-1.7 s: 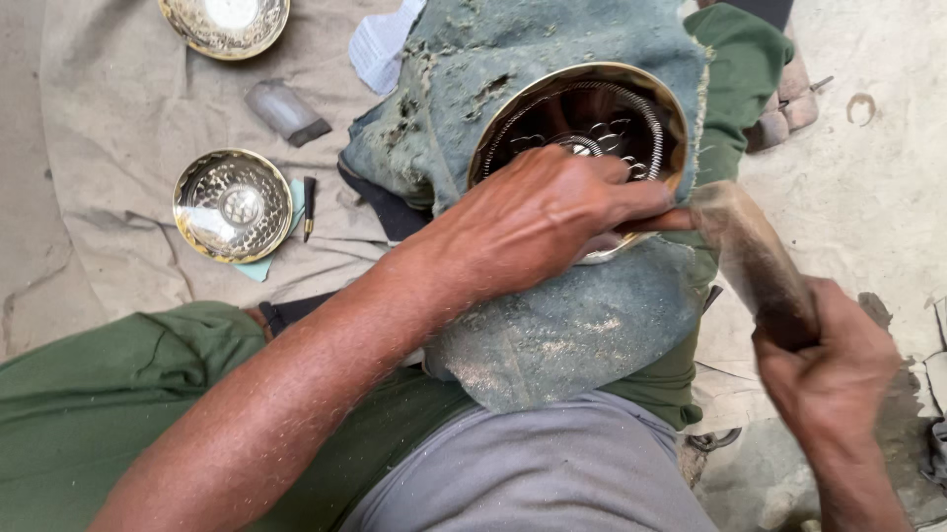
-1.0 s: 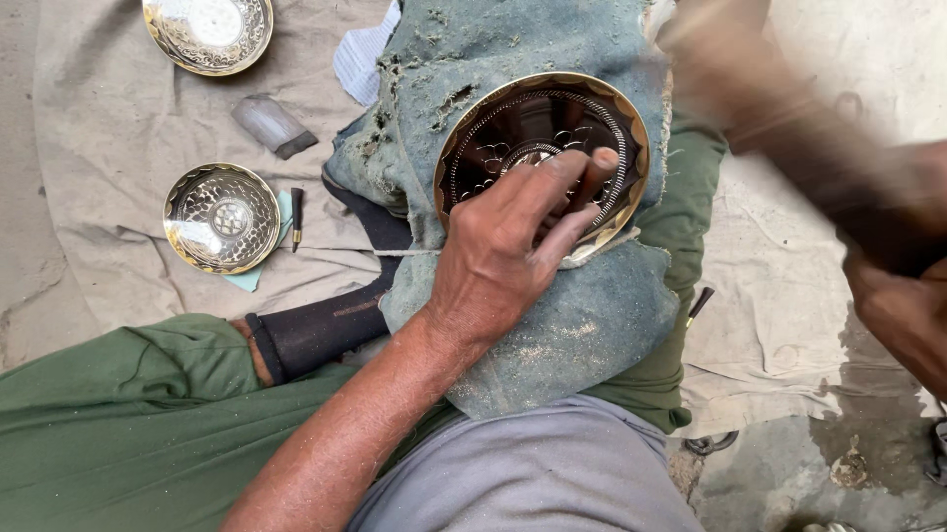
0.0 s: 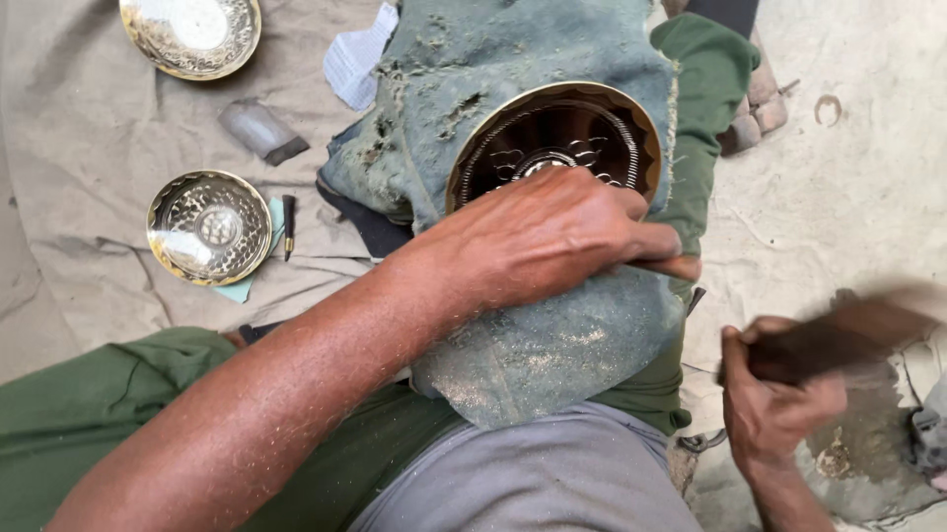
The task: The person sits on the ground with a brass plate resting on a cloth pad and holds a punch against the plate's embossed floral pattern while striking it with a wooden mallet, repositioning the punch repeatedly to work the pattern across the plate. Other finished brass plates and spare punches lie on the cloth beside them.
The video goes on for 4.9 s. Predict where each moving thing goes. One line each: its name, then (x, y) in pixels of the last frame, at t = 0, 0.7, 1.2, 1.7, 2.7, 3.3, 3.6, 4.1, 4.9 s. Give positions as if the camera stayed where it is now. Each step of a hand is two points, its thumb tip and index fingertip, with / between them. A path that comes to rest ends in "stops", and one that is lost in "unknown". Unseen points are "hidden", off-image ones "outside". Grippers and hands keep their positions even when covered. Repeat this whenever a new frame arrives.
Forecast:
wooden mallet stick: (836, 337) (866, 305) (886, 85) (881, 266) (752, 351) (771, 190) (728, 123) (879, 185) (837, 107)
brown-handled punch: (663, 265) (645, 201) (580, 182) (643, 209) (641, 262) (594, 192) (550, 187) (581, 194) (544, 186)
left hand: (654, 262)/(639, 263) (616, 229)/(649, 180) (583, 219)/(565, 161) (620, 240)/(642, 189) (630, 257)/(660, 258) (578, 231)/(587, 170) (561, 226)/(543, 173) (568, 234)/(586, 165) (557, 224)/(536, 172)
right hand: (738, 328)/(757, 332) (789, 282)/(849, 245) (828, 206)/(827, 183) (787, 305)/(808, 297) (690, 350)/(716, 341) (793, 267)/(812, 243) (803, 207)/(814, 181) (810, 235)/(818, 213) (823, 213)/(820, 194)

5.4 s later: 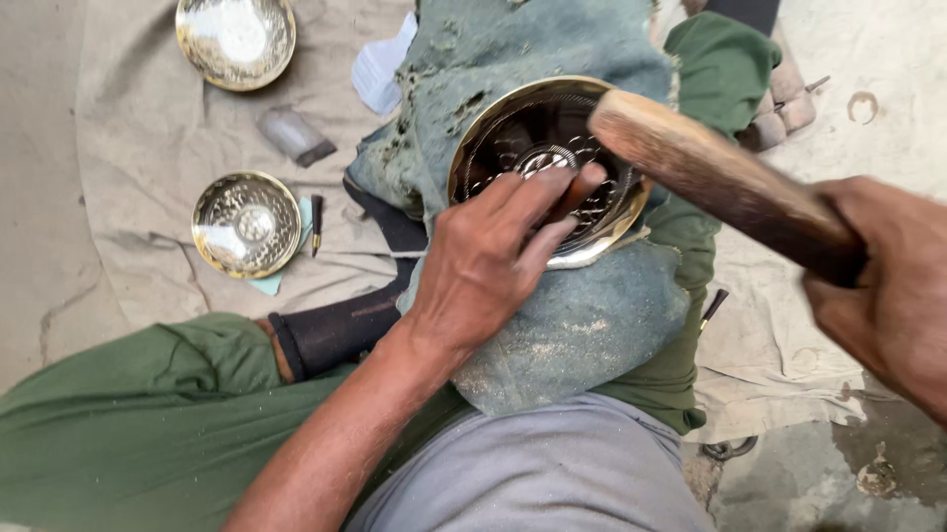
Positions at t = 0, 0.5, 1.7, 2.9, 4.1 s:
wooden mallet stick: (732, 188) (623, 124) (862, 330) (754, 310) (779, 92)
brown-handled punch: (576, 194) (556, 258) (675, 190) (669, 246) (575, 180)
left hand: (574, 224)/(575, 165) (513, 290)/(534, 239) (645, 226)/(704, 164) (676, 246)/(676, 241) (583, 200)/(562, 162)
right hand: (813, 267)/(828, 223) (634, 204)/(655, 157) (746, 350)/(775, 334) (722, 331)/(764, 325) (802, 187)/(773, 105)

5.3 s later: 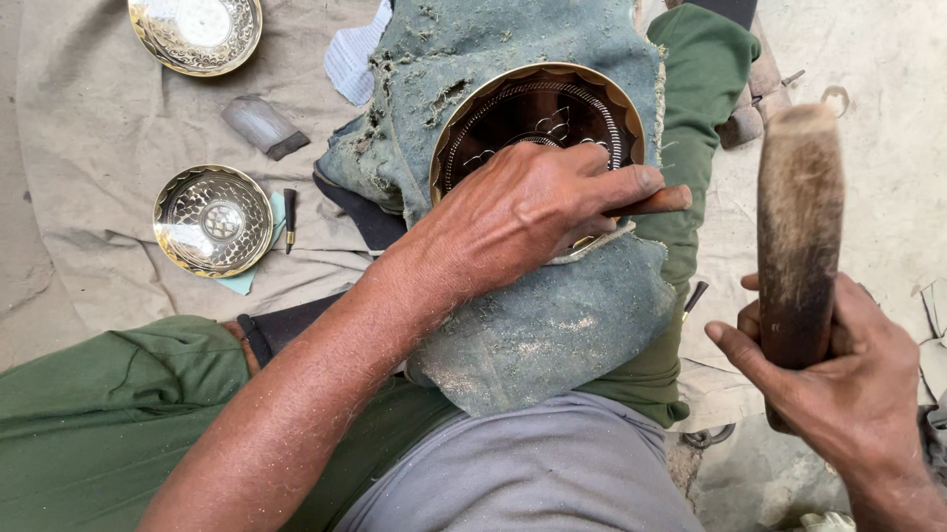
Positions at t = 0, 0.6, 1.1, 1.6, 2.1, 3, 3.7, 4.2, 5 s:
wooden mallet stick: (798, 259) (752, 328) (821, 375) (791, 171) (677, 106) (707, 85) (810, 302) (826, 296) (747, 97)
brown-handled punch: (654, 201) (657, 250) (642, 212) (619, 183) (519, 178) (515, 185) (635, 213) (628, 218) (542, 173)
left hand: (620, 222)/(673, 175) (645, 244)/(670, 236) (610, 211)/(645, 189) (589, 217)/(615, 158) (540, 204)/(512, 171) (553, 207)/(527, 162) (613, 223)/(656, 196) (608, 219)/(630, 207) (550, 213)/(530, 159)
right hand: (725, 334)/(762, 289) (686, 363)/(716, 355) (755, 326)/(779, 326) (789, 271)/(813, 232) (798, 167)/(756, 109) (749, 219)/(800, 121) (709, 354)/(738, 338) (720, 336)/(747, 328) (753, 201)/(765, 120)

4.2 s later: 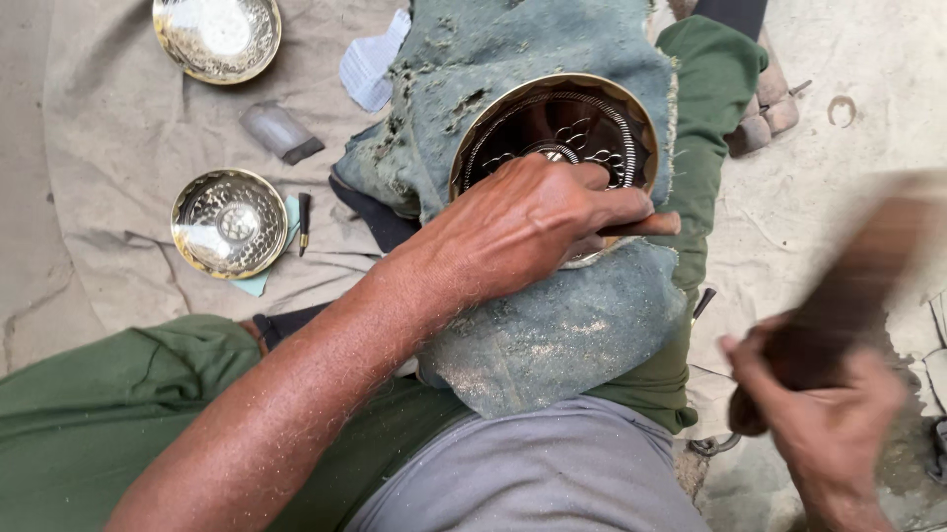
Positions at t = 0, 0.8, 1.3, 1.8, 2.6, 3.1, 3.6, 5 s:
wooden mallet stick: (836, 303) (757, 109) (894, 138) (904, 260) (690, 331) (730, 350) (740, 328) (624, 352)
brown-handled punch: (642, 225) (559, 180) (630, 199) (636, 211) (538, 314) (528, 288) (527, 283) (532, 296)
left hand: (623, 225)/(644, 214) (565, 219)/(548, 166) (602, 233)/(627, 172) (599, 240)/(648, 202) (520, 294)/(537, 260) (513, 280)/(545, 249) (531, 264)/(538, 241) (547, 265)/(544, 249)
right hand: (731, 341)/(758, 334) (765, 209)/(777, 130) (807, 256)/(841, 251) (801, 311)/(872, 253) (651, 332)/(663, 304) (665, 328)/(674, 305) (676, 308)/(676, 290) (555, 292)/(557, 233)

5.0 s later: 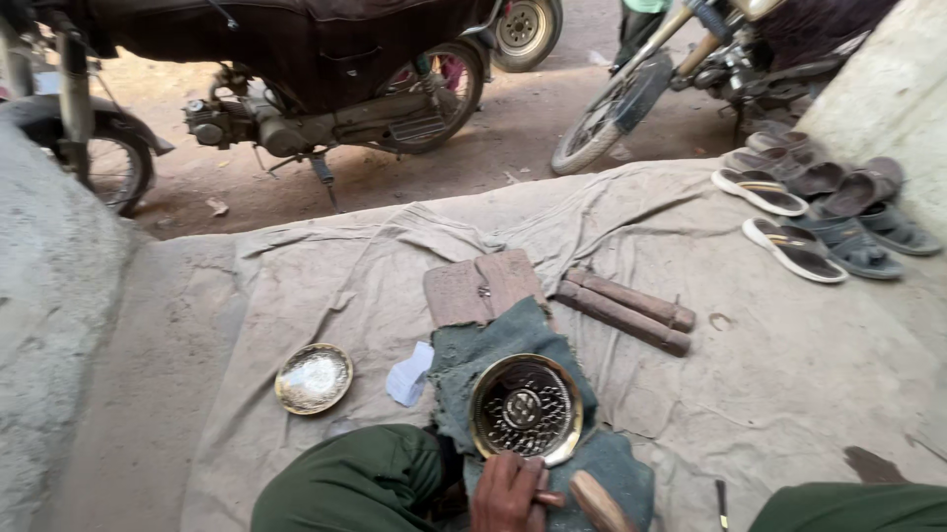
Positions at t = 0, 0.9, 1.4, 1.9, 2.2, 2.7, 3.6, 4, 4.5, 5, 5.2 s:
wooden mallet stick: (604, 507) outside outside outside outside outside (711, 470) (666, 359) (640, 345) (651, 377) (670, 384)
brown-handled punch: (545, 498) (549, 508) (546, 517) (548, 514) (547, 517) (542, 518) (544, 406) (545, 399) (547, 403) (556, 400) (558, 396)
left hand: (547, 471)/(540, 459) (539, 494)/(537, 458) (553, 506)/(527, 462) (543, 496)/(533, 461) (559, 508)/(533, 462) (548, 516)/(539, 468) (550, 423)/(539, 394) (556, 419)/(541, 384) (556, 420)/(536, 389) (561, 422)/(544, 391) (562, 420)/(549, 384)
right hand: (559, 490)/(549, 449) (598, 434)/(597, 401) (575, 382)/(568, 362) (568, 401)/(564, 364) (569, 413)/(566, 372) (589, 418)/(584, 389) outside/(730, 485) (701, 436)/(698, 421) (689, 382)/(683, 364) (706, 390)/(706, 386) (721, 398)/(718, 396)

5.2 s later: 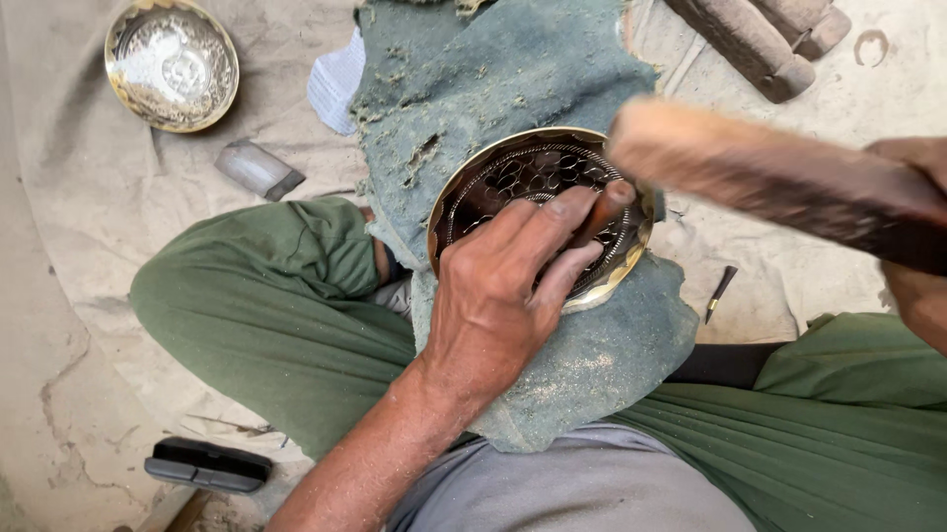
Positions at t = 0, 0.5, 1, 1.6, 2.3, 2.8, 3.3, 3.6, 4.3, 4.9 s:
wooden mallet stick: (792, 183) (912, 213) (773, 285) (880, 229) (709, 191) (647, 132) (716, 172) (907, 273) (774, 281) (777, 127)
brown-handled punch: (602, 211) (639, 229) (656, 276) (534, 214) (539, 222) (496, 242) (492, 249) (605, 224) (661, 242) (563, 220)
left hand: (596, 252)/(592, 187) (612, 273)/(633, 206) (611, 298)/(659, 254) (544, 251)/(535, 189) (542, 253)/(530, 202) (524, 269)/(484, 230) (536, 263)/(497, 217) (590, 253)/(598, 195) (598, 251)/(663, 220) (574, 247)/(558, 204)
right hand: (849, 210)/(837, 197) (837, 290)/(834, 261) (735, 334)/(743, 304) (750, 321)/(791, 221) (783, 241)/(779, 156) (754, 224)/(739, 166) (778, 198)/(791, 119) (798, 288)/(837, 218) (785, 362)/(800, 329) (803, 223)/(823, 183)

